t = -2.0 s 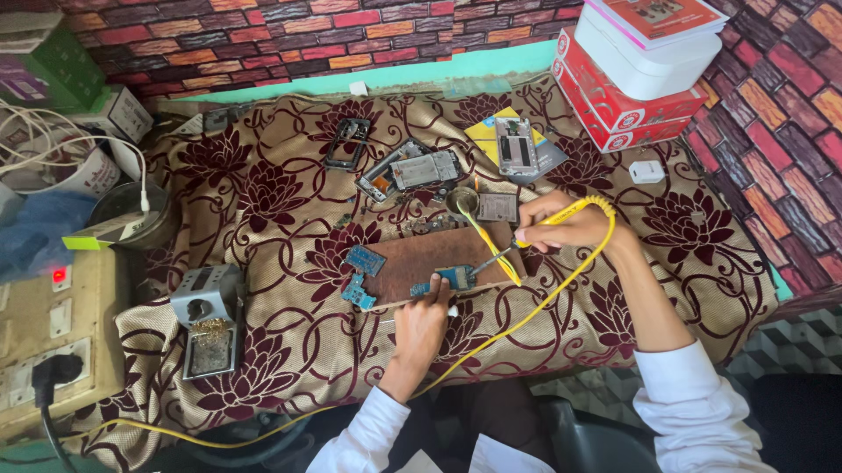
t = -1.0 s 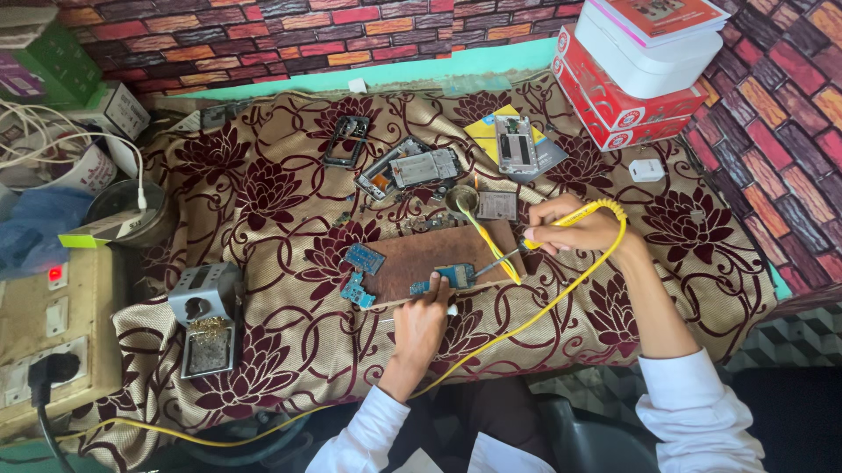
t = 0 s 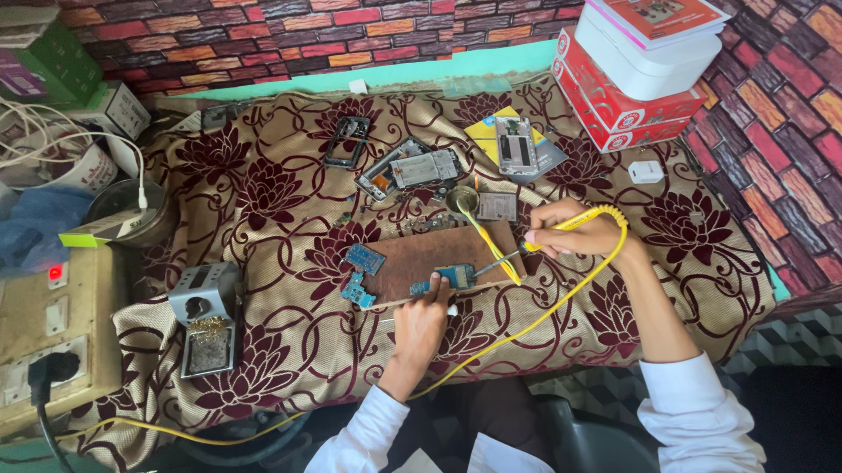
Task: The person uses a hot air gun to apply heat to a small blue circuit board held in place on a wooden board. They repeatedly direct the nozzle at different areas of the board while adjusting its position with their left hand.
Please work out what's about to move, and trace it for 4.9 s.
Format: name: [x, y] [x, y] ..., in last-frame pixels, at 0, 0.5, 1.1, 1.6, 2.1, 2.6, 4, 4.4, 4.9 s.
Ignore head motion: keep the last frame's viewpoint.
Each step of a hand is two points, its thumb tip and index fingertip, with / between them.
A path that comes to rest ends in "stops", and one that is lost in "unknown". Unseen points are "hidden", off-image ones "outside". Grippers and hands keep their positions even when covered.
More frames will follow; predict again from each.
yellow soldering iron: [546, 238] [515, 213] [489, 200] [484, 203] [499, 211] [529, 285] [551, 286] [569, 287] [549, 317]
long blue circuit board: [447, 279] [447, 280] [447, 279] [447, 278] [448, 278] [448, 278] [481, 278] stops
small green-handled screwdriver: [424, 315] [423, 315] [424, 315] [424, 314] [424, 315] [429, 317] [480, 322] [415, 257] [440, 237]
left hand: [434, 304]/[441, 277] [437, 305]/[440, 278] [435, 307]/[441, 277] [436, 307]/[441, 278] [437, 303]/[442, 278] [448, 298]/[439, 284] [500, 322]/[502, 281] [431, 244]/[428, 266] [435, 221]/[445, 244]
right hand: [529, 240]/[544, 249] [499, 229]/[516, 229] [474, 211]/[490, 216] [472, 229]/[489, 228] [486, 231]/[505, 230] [508, 287]/[519, 288] [536, 285]/[539, 282] [553, 282]/[558, 286] [529, 310]/[532, 314]

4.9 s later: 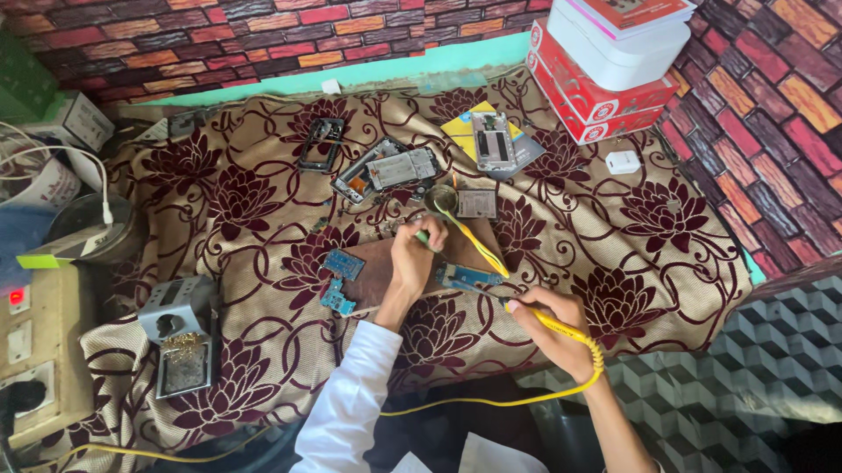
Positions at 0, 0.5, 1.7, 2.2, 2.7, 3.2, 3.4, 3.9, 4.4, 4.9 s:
yellow soldering iron: [533, 314] [528, 313] [494, 343] [511, 336] [503, 341] [501, 343] [501, 342] [494, 356] [492, 354] [501, 373]
long blue circuit board: [468, 277] [464, 266] [464, 266] [463, 268] [465, 272] [466, 271] [466, 271] [466, 291] [455, 305] [455, 282]
small green-handled screwdriver: [422, 238] [410, 252] [409, 249] [408, 249] [412, 250] [425, 254] [426, 255] [421, 254] [437, 256] [424, 253]
left hand: [417, 221]/[428, 244] [403, 235]/[415, 258] [403, 231]/[408, 257] [402, 231]/[407, 258] [408, 231]/[410, 258] [423, 237]/[421, 261] [426, 236]/[422, 260] [419, 234]/[419, 260] [445, 235]/[434, 260] [430, 234]/[422, 253]
right hand: [513, 308]/[516, 311] [512, 307]/[519, 311] [478, 335]/[489, 342] [500, 322]/[506, 342] [486, 330]/[500, 344] [484, 332]/[499, 346] [485, 333]/[502, 348] [477, 346]/[483, 349] [479, 346]/[482, 344] [486, 363]/[495, 365]

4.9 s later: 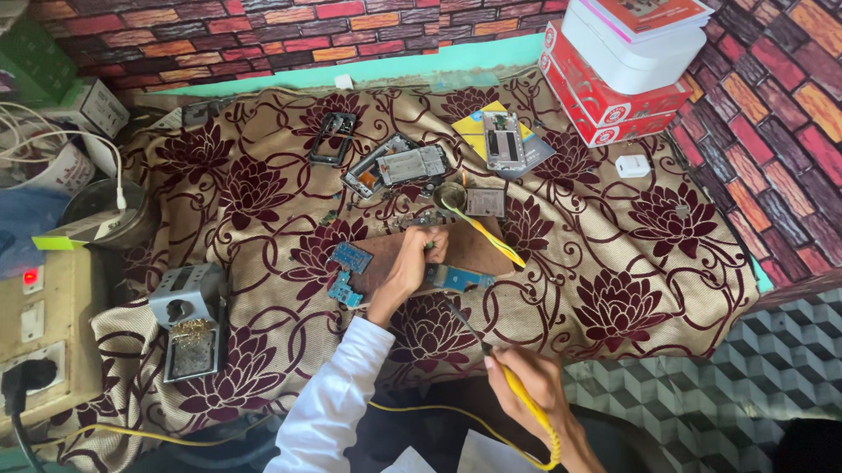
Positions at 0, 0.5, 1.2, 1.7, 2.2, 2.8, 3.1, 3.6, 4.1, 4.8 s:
yellow soldering iron: [504, 369] [510, 350] [486, 327] [481, 340] [491, 331] [486, 327] [492, 338] [499, 333] [498, 330] [493, 326]
long blue circuit board: [459, 279] [449, 261] [450, 261] [449, 261] [450, 260] [400, 242] [450, 261] [453, 282] stops
small green-handled screwdriver: [429, 248] [411, 250] [408, 248] [408, 248] [414, 250] [422, 251] [422, 251] [419, 251] [402, 268] [398, 275]
left hand: [435, 229]/[427, 249] [414, 230]/[407, 254] [404, 228]/[404, 255] [405, 228]/[404, 254] [413, 229]/[409, 253] [427, 233]/[419, 254] [426, 231]/[421, 254] [426, 231]/[416, 255] [394, 249]/[397, 276] [391, 259]/[394, 282]
right hand: [489, 359]/[498, 362] [498, 344]/[504, 340] [470, 316]/[482, 331] [465, 330]/[473, 341] [477, 319]/[483, 328] [471, 323]/[477, 321] [476, 334]/[486, 333] [484, 325]/[488, 323] [478, 318]/[491, 328] [475, 317]/[493, 331]

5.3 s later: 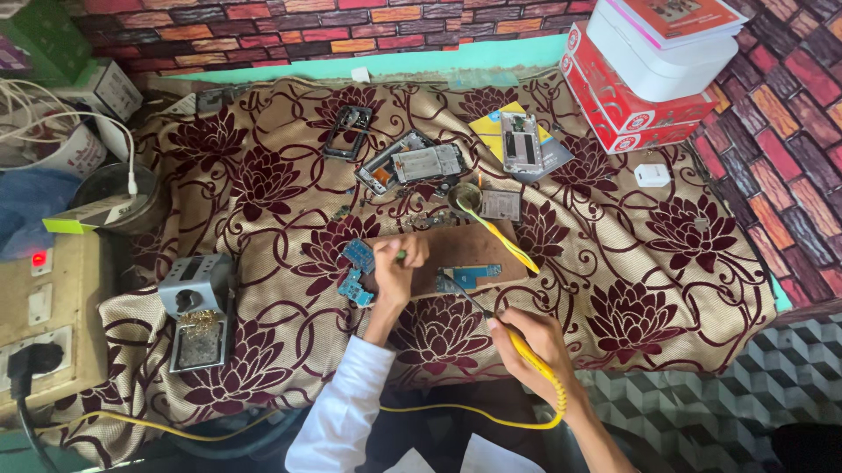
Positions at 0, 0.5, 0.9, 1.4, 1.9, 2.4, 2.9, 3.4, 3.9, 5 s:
yellow soldering iron: [510, 334] [514, 337] [515, 337] [511, 336] [497, 344] [483, 345] [469, 358] [493, 343] [489, 349] [516, 321]
long blue circuit board: [467, 276] [467, 276] [469, 276] [468, 276] [466, 275] [466, 276] [467, 276] [461, 291] [468, 279] [463, 259]
small green-handled screwdriver: [403, 255] [428, 256] [427, 255] [431, 253] [428, 252] [429, 253] [430, 254] [437, 255] [429, 253] [430, 253]
left hand: [390, 244]/[402, 269] [429, 237]/[423, 261] [423, 234]/[423, 258] [435, 235]/[426, 257] [433, 234]/[423, 256] [435, 236]/[425, 257] [438, 236]/[425, 256] [444, 240]/[431, 260] [433, 233]/[424, 256] [434, 235]/[425, 255]
right hand: [491, 323]/[508, 338] [496, 328]/[510, 339] [498, 327]/[511, 341] [493, 325]/[502, 334] [483, 331]/[488, 338] [471, 330]/[480, 343] [459, 344]/[464, 351] [476, 331]/[484, 344] [476, 337]/[482, 344] [507, 306]/[512, 327]

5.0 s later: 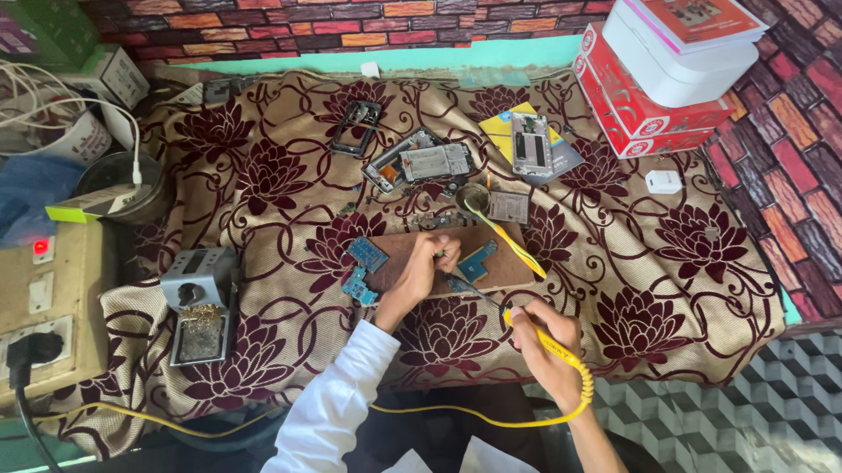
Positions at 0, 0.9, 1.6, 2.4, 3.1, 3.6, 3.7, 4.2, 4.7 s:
yellow soldering iron: [525, 327] [516, 339] [520, 337] [513, 347] [511, 346] [488, 360] [489, 360] [491, 344] [496, 318]
right hand: [516, 313]/[520, 333] [502, 324]/[509, 336] [510, 325]/[514, 335] [503, 340]/[504, 339] [501, 339]/[503, 348] [484, 364]/[482, 353] [483, 359]/[483, 352] [482, 343]/[491, 345] [486, 322]/[497, 323]

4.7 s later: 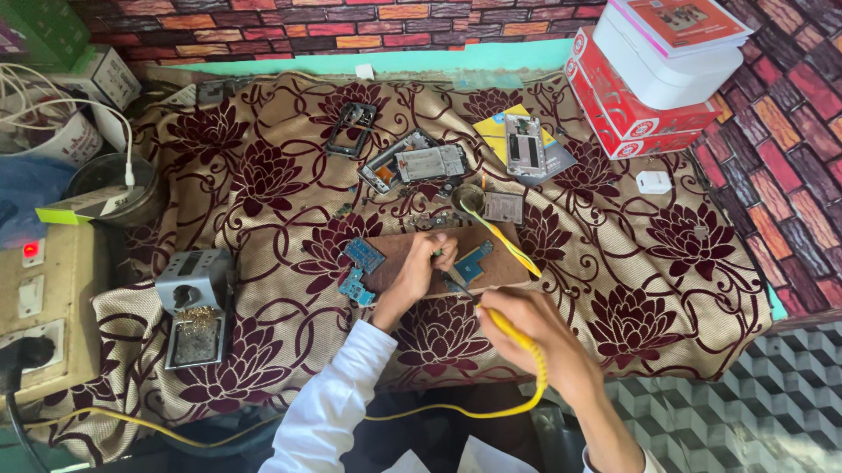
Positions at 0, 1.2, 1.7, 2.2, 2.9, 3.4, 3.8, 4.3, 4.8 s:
yellow soldering iron: [495, 317] [491, 347] [502, 354] [515, 351] [513, 351] [467, 367] [501, 354] [480, 346] [505, 391]
long blue circuit board: [470, 264] [471, 264] [471, 266] [472, 266] [474, 276] [473, 266] [473, 267] [446, 308] [445, 310]
right hand: [484, 320]/[495, 321] [480, 350]/[487, 350] [500, 345]/[499, 349] [517, 340]/[507, 347] [513, 341]/[504, 351] [461, 357]/[465, 351] [495, 348]/[491, 356] [474, 338]/[478, 332] [499, 383]/[502, 378]

